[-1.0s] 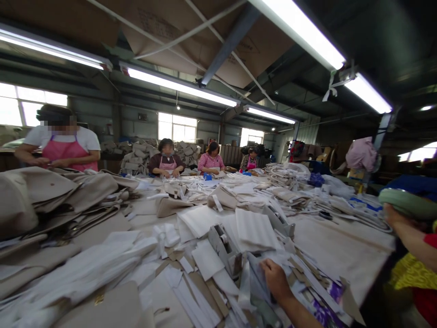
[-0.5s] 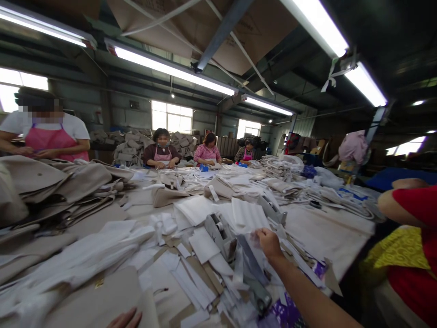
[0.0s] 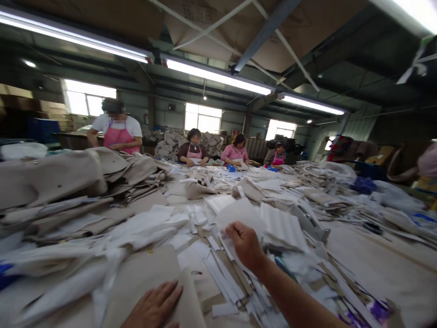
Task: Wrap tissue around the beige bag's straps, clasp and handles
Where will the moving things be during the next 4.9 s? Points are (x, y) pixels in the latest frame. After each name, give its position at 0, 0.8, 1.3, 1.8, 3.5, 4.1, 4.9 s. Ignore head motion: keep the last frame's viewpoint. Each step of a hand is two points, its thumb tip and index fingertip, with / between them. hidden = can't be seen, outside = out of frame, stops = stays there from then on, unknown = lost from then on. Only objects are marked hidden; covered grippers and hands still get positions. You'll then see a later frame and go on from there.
beige flap bag with gold clasp: (147, 290) outside stops
white tissue sheet: (240, 219) (147, 295) outside (139, 317) (137, 314) (164, 298) (151, 316)
left hand: (172, 325)/(182, 291) outside outside outside unknown
right hand: (227, 227)/(228, 238) (161, 327)/outside unknown

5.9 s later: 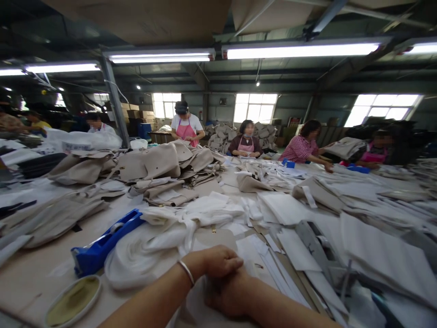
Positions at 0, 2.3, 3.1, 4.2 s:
beige flap bag with gold clasp: (212, 305) (212, 305) (212, 305) (225, 283)
white tissue sheet: (201, 296) (239, 285) (219, 280) (223, 279)
narrow white foam strip: hidden (303, 219) (209, 250) (222, 256)
left hand: (243, 264)/(242, 273) (243, 302)/(246, 265) (216, 276)/(216, 269) (215, 277)/(218, 258)

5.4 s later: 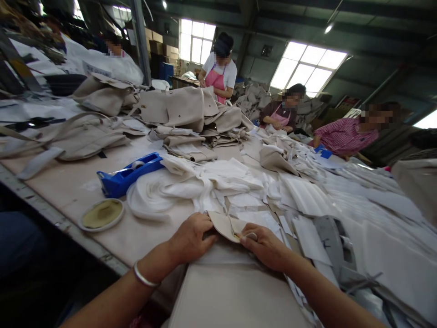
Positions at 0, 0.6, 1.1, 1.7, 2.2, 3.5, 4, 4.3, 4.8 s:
beige flap bag with gold clasp: (229, 282) (232, 293) (231, 296) (235, 300) (240, 303) stops
white tissue sheet: (222, 255) (217, 262) (214, 267) (215, 269) hidden hidden hidden hidden hidden
left hand: (217, 239)/(223, 231) (203, 256)/(197, 232) (203, 259)/(199, 232) (201, 260)/(199, 233) (239, 322)/(240, 305) (239, 324)/(227, 316) (238, 322)/(229, 319) stops
right hand: (240, 238)/(249, 253) (236, 246)/(248, 257) (233, 253)/(242, 268) (236, 258)/(244, 272) (241, 254)/(247, 267) (237, 259)/(243, 264) (237, 259)/(242, 263) (239, 270)/(240, 265) (242, 257)/(250, 269)

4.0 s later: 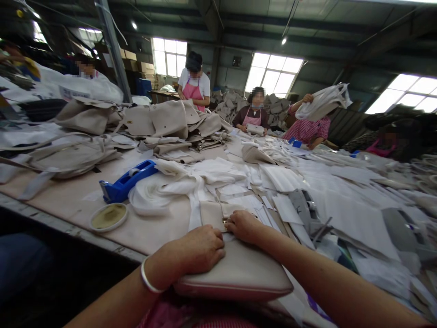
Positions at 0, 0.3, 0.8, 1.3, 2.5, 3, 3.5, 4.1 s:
white tissue sheet: hidden hidden hidden hidden hidden hidden (220, 232) (243, 264)
left hand: (227, 253)/(222, 257) (227, 254)/(221, 258) (226, 253)/(221, 258) (227, 253)/(222, 257) (232, 224)/(228, 229) (237, 230)/(240, 228) (207, 220)/(196, 212) (206, 235)/(198, 220)
right hand: (226, 224)/(231, 228) (228, 229)/(229, 227) (230, 221)/(236, 229) (226, 231)/(231, 238) unknown

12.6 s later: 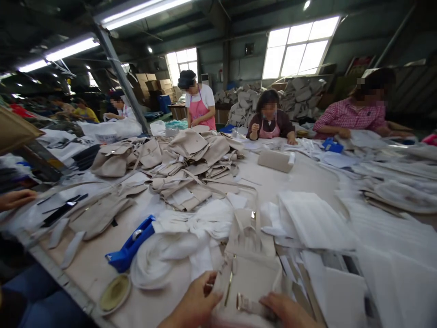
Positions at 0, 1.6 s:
beige flap bag with gold clasp: (247, 278) (259, 264)
left hand: (222, 294)/(224, 276) (246, 275)/(245, 287)

